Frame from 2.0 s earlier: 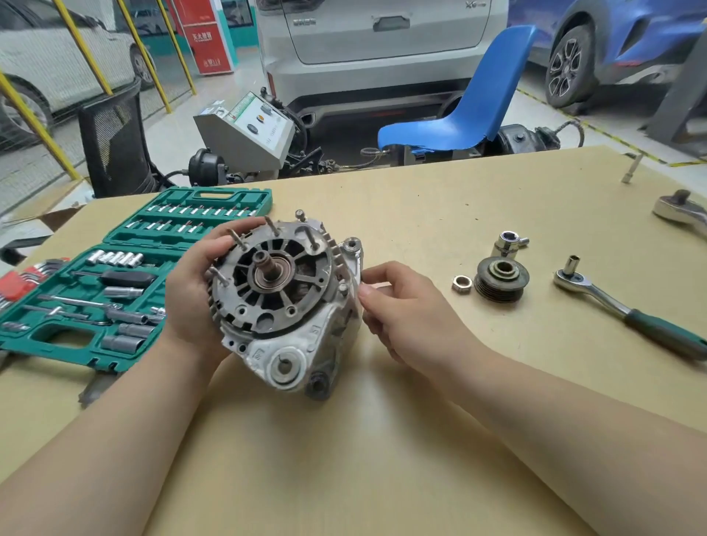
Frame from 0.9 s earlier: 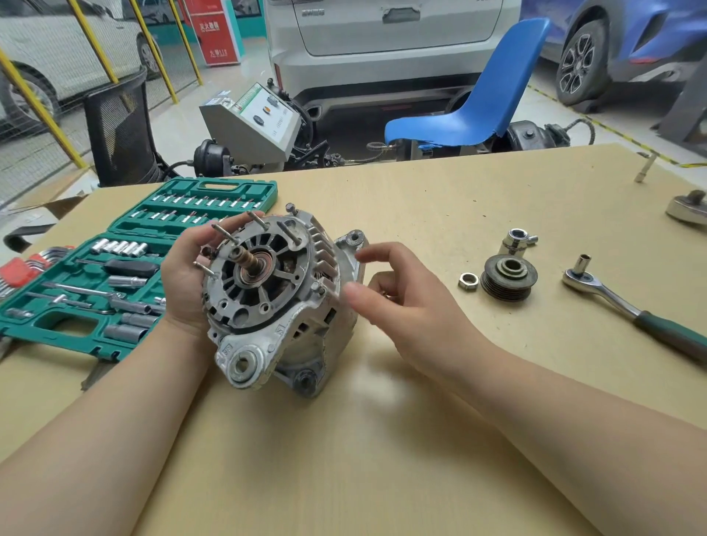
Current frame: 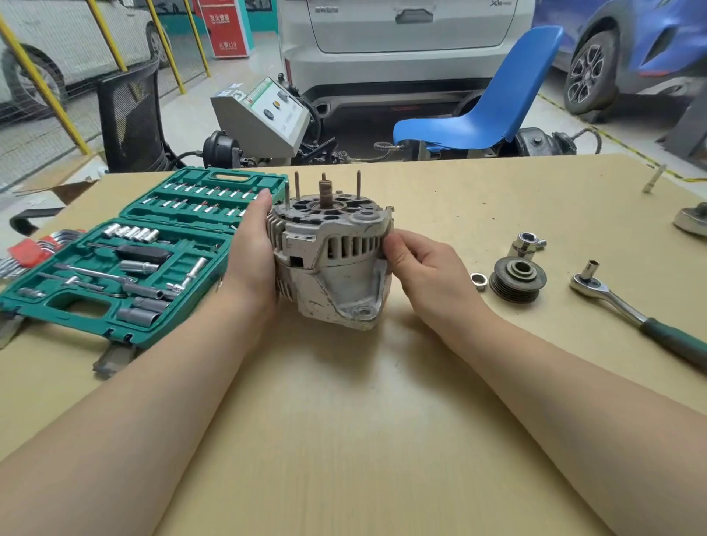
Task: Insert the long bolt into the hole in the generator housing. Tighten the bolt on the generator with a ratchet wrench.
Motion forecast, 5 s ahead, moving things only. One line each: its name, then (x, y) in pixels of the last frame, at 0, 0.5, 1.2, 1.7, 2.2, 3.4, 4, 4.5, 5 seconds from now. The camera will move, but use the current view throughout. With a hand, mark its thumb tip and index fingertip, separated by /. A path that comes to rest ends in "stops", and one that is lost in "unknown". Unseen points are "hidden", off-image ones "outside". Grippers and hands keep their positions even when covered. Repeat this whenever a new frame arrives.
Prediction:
silver generator (alternator): (329, 256) (359, 262) (360, 261) (360, 261) (359, 262) (357, 259) (365, 261) stops
long bolt: hidden hidden (435, 214) (408, 228) (392, 243) hidden (396, 261) stops
green-handled ratchet wrench: (644, 323) (644, 323) (644, 323) (644, 323) (644, 323) (644, 323) (644, 323) (634, 314) (549, 262)
left hand: (265, 198)/(317, 207) (306, 190)/(310, 222) (335, 240)/(323, 211) (353, 276)/(330, 207) (352, 265)/(331, 202) (356, 264)/(328, 200) (350, 268)/(331, 193) (354, 276)/(330, 200) (357, 282)/(332, 199)
right hand: (388, 235)/(367, 240) (446, 219)/(435, 210) (422, 226)/(432, 199) (405, 241)/(413, 228) (402, 253)/(400, 256) (378, 251)/(397, 237) (563, 247)/(577, 253) (557, 268)/(571, 272) (481, 199)/(467, 211)

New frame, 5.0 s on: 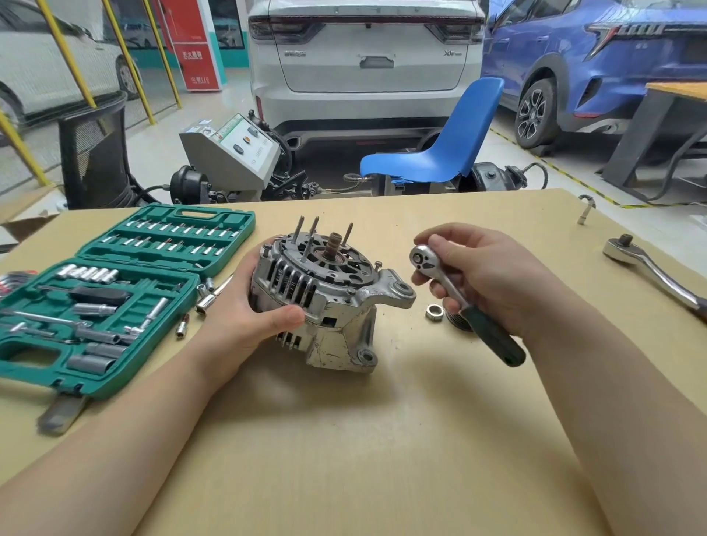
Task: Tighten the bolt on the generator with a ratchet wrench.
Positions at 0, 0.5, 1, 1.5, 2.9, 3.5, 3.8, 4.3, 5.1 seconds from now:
silver generator (alternator): (320, 298) (321, 301) (334, 304) (335, 305) (337, 305) (342, 302) (341, 302) (339, 303) (333, 307)
green-handled ratchet wrench: (466, 308) (381, 245) (391, 281) (365, 283) (411, 296) (416, 278) (424, 279) (399, 277) (260, 295)
left hand: (311, 323)/(291, 241) (312, 305)/(271, 225) (354, 291)/(331, 284) (349, 290)/(336, 280) (350, 281)/(352, 281) (347, 279)/(356, 280) (347, 282)/(352, 283) (358, 287)/(350, 282) (367, 287)/(355, 276)
right hand: (428, 239)/(417, 249) (406, 249)/(425, 222) (386, 259)/(372, 229) (382, 265)/(360, 241) (377, 273)/(372, 258) (386, 272)/(367, 256) (386, 273)/(384, 262) (378, 284)/(383, 271) (343, 290)/(345, 275)

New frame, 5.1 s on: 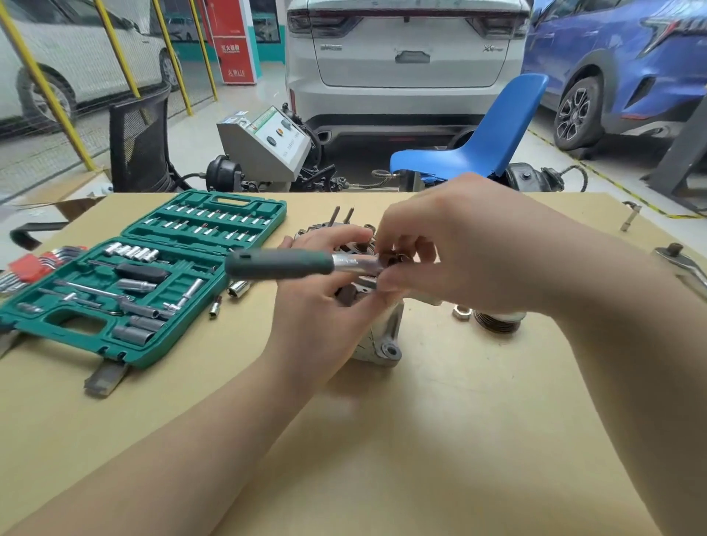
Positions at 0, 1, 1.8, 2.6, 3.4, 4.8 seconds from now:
green-handled ratchet wrench: (329, 262) (324, 230) (326, 219) (335, 274) (340, 210) (329, 241)
left hand: (400, 278)/(388, 267) (386, 270)/(381, 283) (387, 276)/(377, 278) (381, 270)/(383, 276) (389, 276)/(381, 281) (383, 269)/(378, 290)
right hand: (378, 279)/(380, 264) (372, 269)/(370, 255) (364, 264)/(379, 255) (378, 277)/(366, 258) (364, 258)/(393, 257) (369, 269)/(369, 254)

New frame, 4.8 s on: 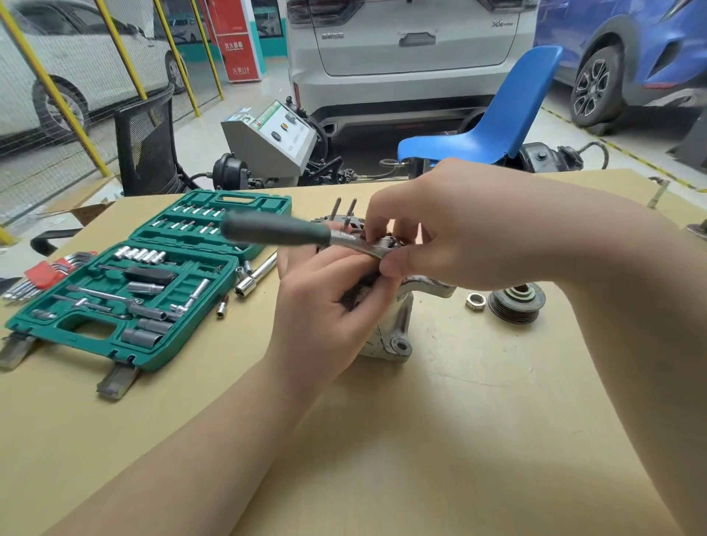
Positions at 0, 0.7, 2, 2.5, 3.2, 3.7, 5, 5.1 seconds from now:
green-handled ratchet wrench: (328, 235) (335, 203) (347, 272) (328, 240) (345, 274) (332, 252) (348, 246) (320, 217)
left hand: (387, 262)/(384, 284) (394, 269)/(384, 271) (390, 271)/(387, 269) (391, 266)/(389, 274) (387, 271)/(387, 270) (389, 265)/(389, 274) (388, 269)/(385, 274) (393, 272)/(385, 278)
right hand: (372, 263)/(372, 247) (363, 260)/(383, 250) (384, 280)/(366, 258) (378, 275)/(364, 257) (382, 277)/(369, 251) (380, 278)/(362, 259) (385, 277)/(372, 255) (372, 266)/(368, 252)

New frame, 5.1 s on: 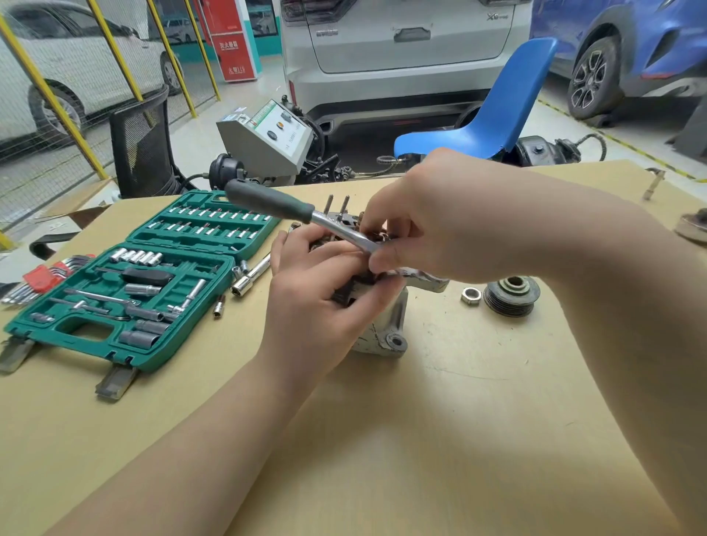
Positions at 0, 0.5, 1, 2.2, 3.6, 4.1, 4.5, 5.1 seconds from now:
green-handled ratchet wrench: (310, 214) (326, 256) (345, 269) (389, 247) (469, 289) (469, 289) (394, 252) (393, 253)
left hand: (386, 268)/(378, 274) (383, 265)/(379, 275) (382, 266)/(382, 263) (376, 262)/(377, 264) (383, 267)/(370, 268) (383, 267)/(358, 254) stops
right hand: (363, 262)/(359, 248) (373, 275)/(364, 253) (373, 278)/(360, 258) (383, 267)/(357, 248) (370, 264)/(376, 249) (373, 275)/(371, 251) (388, 276)/(367, 256) (374, 282)/(359, 258)

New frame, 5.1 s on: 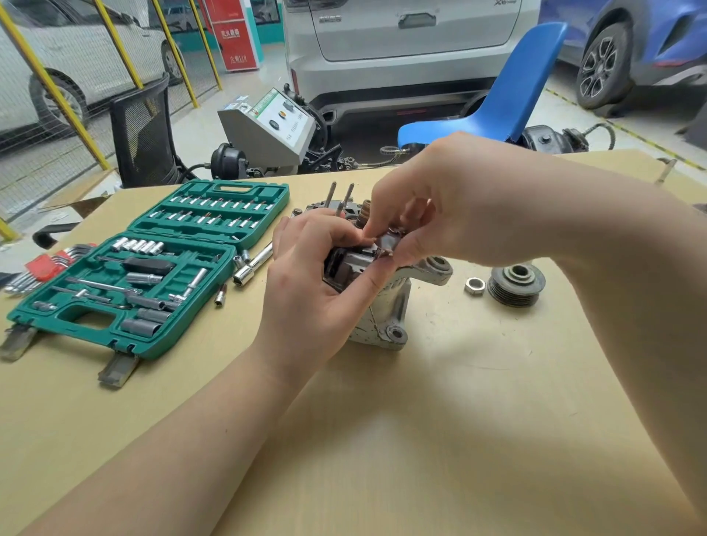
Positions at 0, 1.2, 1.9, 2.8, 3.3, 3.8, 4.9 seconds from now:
green-handled ratchet wrench: (395, 240) (398, 241) (470, 282) (464, 263) (463, 295) (458, 261) (463, 282)
right hand: (377, 269)/(361, 244) (394, 263)/(366, 235) (378, 270)/(382, 245) (378, 264)/(362, 243) (363, 264)/(365, 256) (375, 277)/(359, 246) (381, 268)/(364, 249)

